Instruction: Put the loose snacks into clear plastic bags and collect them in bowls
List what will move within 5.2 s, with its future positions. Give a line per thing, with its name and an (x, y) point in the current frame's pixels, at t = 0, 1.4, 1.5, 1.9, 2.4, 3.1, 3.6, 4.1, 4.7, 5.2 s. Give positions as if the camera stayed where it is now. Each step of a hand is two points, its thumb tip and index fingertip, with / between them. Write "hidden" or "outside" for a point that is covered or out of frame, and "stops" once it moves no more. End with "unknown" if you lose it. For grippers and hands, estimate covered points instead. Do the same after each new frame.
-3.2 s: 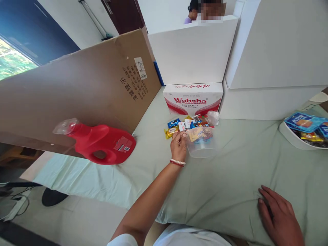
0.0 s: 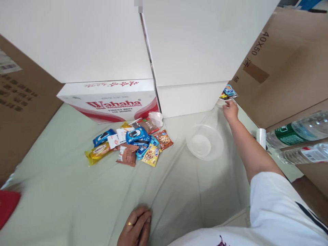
clear plastic bowl: (204, 142) (179, 119) (181, 118) (203, 121) (204, 127) stops
clear plastic bag: hidden hidden hidden hidden hidden (161, 182) (149, 208) (151, 206) (159, 209) (146, 219)
left hand: (147, 221)/(153, 213) outside outside outside outside (116, 238)/(128, 225) (131, 224)/(137, 219) (146, 216)/(151, 213) (132, 228)/(139, 222) (142, 234)/(146, 229)
right hand: (223, 101)/(223, 101) (178, 115)/(187, 101) (185, 117)/(194, 107) (209, 125)/(210, 122) (177, 124)/(176, 123) (165, 186)/(168, 176) (158, 200)/(160, 194) (156, 202)/(156, 190) (174, 186)/(179, 178) (146, 223)/(154, 217)

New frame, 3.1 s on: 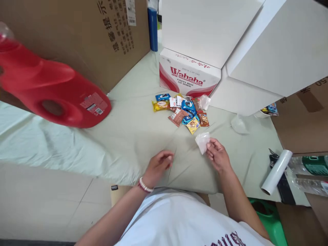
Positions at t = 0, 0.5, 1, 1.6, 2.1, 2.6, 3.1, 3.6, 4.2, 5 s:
clear plastic bag: (202, 142) (191, 153) (191, 153) (196, 157) (191, 156) (193, 154) (190, 153) (190, 148) (186, 156) (180, 154)
left hand: (171, 156)/(173, 156) (181, 154)/(178, 156) (186, 157)/(187, 158) (183, 155)/(181, 158) (189, 161)/(186, 163) (184, 152)/(185, 157) (187, 149)/(182, 152) (185, 155)/(181, 152) (176, 155)/(172, 157) (167, 144)/(162, 148)
right hand: (207, 144)/(207, 142) (199, 151)/(199, 149) (199, 150)/(197, 145) (210, 149)/(211, 148) (196, 156)/(195, 159) (203, 158)/(202, 160) (203, 165)/(201, 166) (195, 154)/(192, 153) (200, 158)/(198, 155) (199, 163)/(196, 144)

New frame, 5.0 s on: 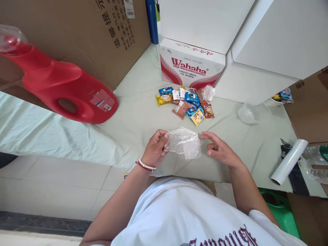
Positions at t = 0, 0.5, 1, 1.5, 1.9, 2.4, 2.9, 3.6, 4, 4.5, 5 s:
clear plastic bag: (184, 143) (189, 150) (193, 142) (193, 152) (194, 151) (197, 153) (198, 160) (198, 150) (205, 151) (200, 151) (200, 151)
left hand: (171, 135)/(167, 139) (173, 142)/(169, 145) (186, 145)/(184, 150) (174, 153)/(174, 157) (189, 144)/(185, 141) (175, 136)/(175, 141) (178, 148)/(176, 145) (172, 140)/(169, 134) (181, 149)/(186, 136) (180, 154)/(186, 146) (181, 157)/(182, 142)
right hand: (204, 153)/(200, 135) (224, 132)/(222, 129) (186, 149)/(187, 151) (211, 152)/(211, 157) (195, 154)/(192, 155) (217, 150)/(216, 154) (196, 145)/(196, 146) (217, 133)/(215, 133) (227, 136)/(224, 136) (212, 111)/(213, 115) (212, 113)/(210, 103)

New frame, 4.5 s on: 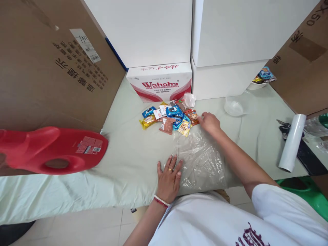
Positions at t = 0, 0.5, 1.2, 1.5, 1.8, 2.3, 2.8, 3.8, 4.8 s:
brown snack packet: (193, 117) (198, 116) (202, 120) (191, 157) (191, 159) (190, 160) (193, 160) stops
yellow square snack packet: (184, 128) (184, 128) (196, 122) (185, 159) (186, 160) (184, 161) (185, 161) (185, 161) hidden
clear plastic bag: (200, 161) (200, 161) (200, 161) (200, 161) (200, 161) (200, 161) (200, 161) (189, 156) (193, 153)
left hand: (178, 172)/(183, 160) (181, 173)/(177, 158) (181, 176)/(174, 159) (181, 176)/(173, 159) (181, 177)/(172, 160) (181, 176)/(170, 161) (179, 195)/(181, 179) (178, 179)/(178, 169) (174, 155)/(167, 146)
right hand: (198, 117)/(201, 119) (197, 119)/(193, 110) (202, 128)/(195, 117) (197, 163)/(185, 150) (195, 163)/(186, 152) (195, 165)/(186, 153) (213, 192)/(207, 183) (208, 156)/(211, 159) (188, 143)/(187, 143)

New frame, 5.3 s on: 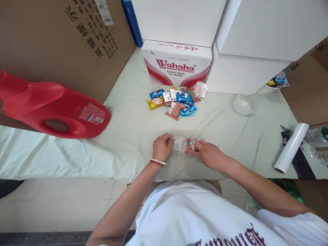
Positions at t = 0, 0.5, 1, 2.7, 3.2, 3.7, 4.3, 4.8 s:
brown snack packet: (191, 146) (191, 140) (195, 140) (245, 100) (243, 101) stops
clear plastic bag: (186, 145) (195, 140) (200, 140) (245, 100) (243, 101) stops
clear plastic bag: hidden hidden hidden hidden hidden (201, 89) (191, 139) (178, 144)
left hand: (172, 139)/(172, 141) (192, 145)/(199, 142) (197, 146)/(198, 142) (155, 163)/(158, 161) (157, 163)/(160, 161) (158, 165)/(162, 162) (191, 147)/(189, 146) (176, 151)/(179, 148)
right hand: (199, 154)/(185, 152) (198, 158)/(188, 155) (205, 142)/(202, 142) (245, 90)/(246, 91) (240, 83)/(235, 81) (206, 88)/(205, 89) (192, 144)/(192, 142) (206, 119)/(207, 115)

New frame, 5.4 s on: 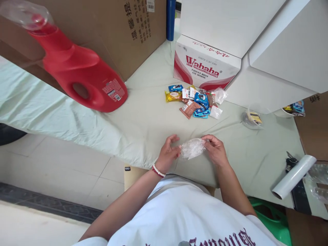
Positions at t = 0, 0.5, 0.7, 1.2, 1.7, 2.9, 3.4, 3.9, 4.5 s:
clear plastic bag: (192, 148) (191, 145) (186, 142) (184, 144) (189, 156) (175, 140) (183, 143) (199, 146) (193, 145)
left hand: (182, 145)/(178, 138) (185, 149)/(184, 152) (174, 141)/(175, 145) (184, 154)/(176, 138) (170, 149)/(169, 152) (161, 141)/(160, 144) (148, 134)/(146, 141) (192, 135)/(187, 137) (169, 124)/(168, 123)
right hand: (203, 141)/(202, 140) (197, 144)/(195, 144) (200, 142)/(201, 142) (203, 147)/(203, 150) (209, 162)/(209, 165) (188, 133)/(190, 130) (211, 135)/(213, 134) (217, 135)/(218, 134) (217, 138)/(217, 136)

